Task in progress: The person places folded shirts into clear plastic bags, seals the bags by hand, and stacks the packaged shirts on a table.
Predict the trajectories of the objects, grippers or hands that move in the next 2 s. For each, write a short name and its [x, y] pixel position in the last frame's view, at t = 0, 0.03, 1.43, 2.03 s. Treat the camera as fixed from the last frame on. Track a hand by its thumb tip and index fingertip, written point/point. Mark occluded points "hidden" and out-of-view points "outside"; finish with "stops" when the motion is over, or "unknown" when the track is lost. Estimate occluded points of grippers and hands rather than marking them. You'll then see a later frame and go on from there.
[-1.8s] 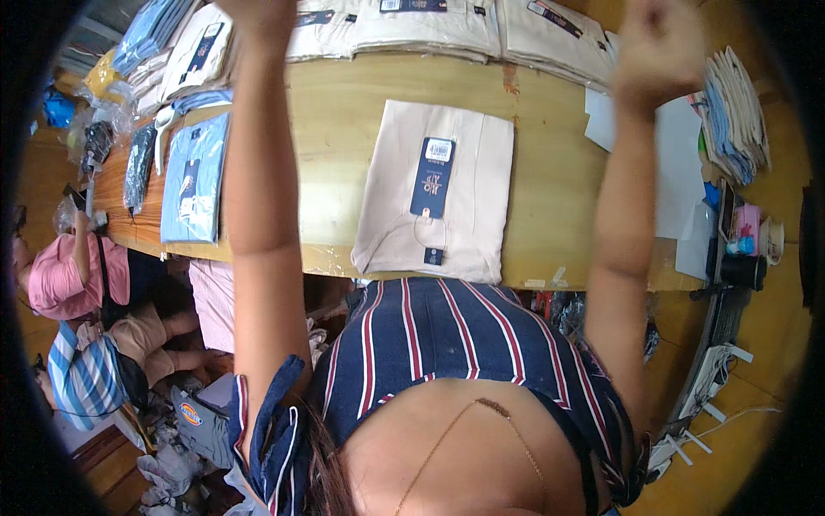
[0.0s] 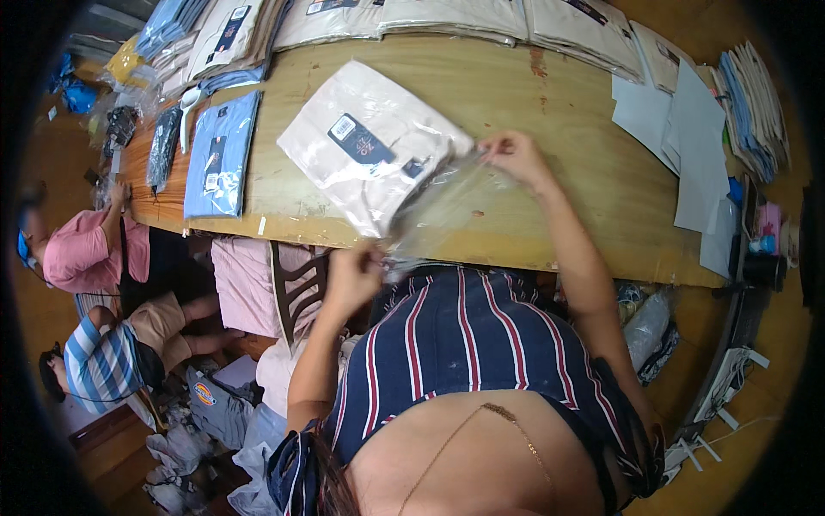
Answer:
folded cream shirt: [371, 144] [377, 150] [524, 144] [525, 142]
clear plastic bag: [393, 168] [404, 165] [513, 163] [519, 145]
left hand: [388, 262]/[393, 256] [411, 263]/[417, 253] [448, 212]/[455, 200] [449, 150]/[443, 156]
right hand: [490, 155]/[493, 153] [497, 146]/[498, 142] [562, 242]/[555, 229] [580, 181]/[576, 190]

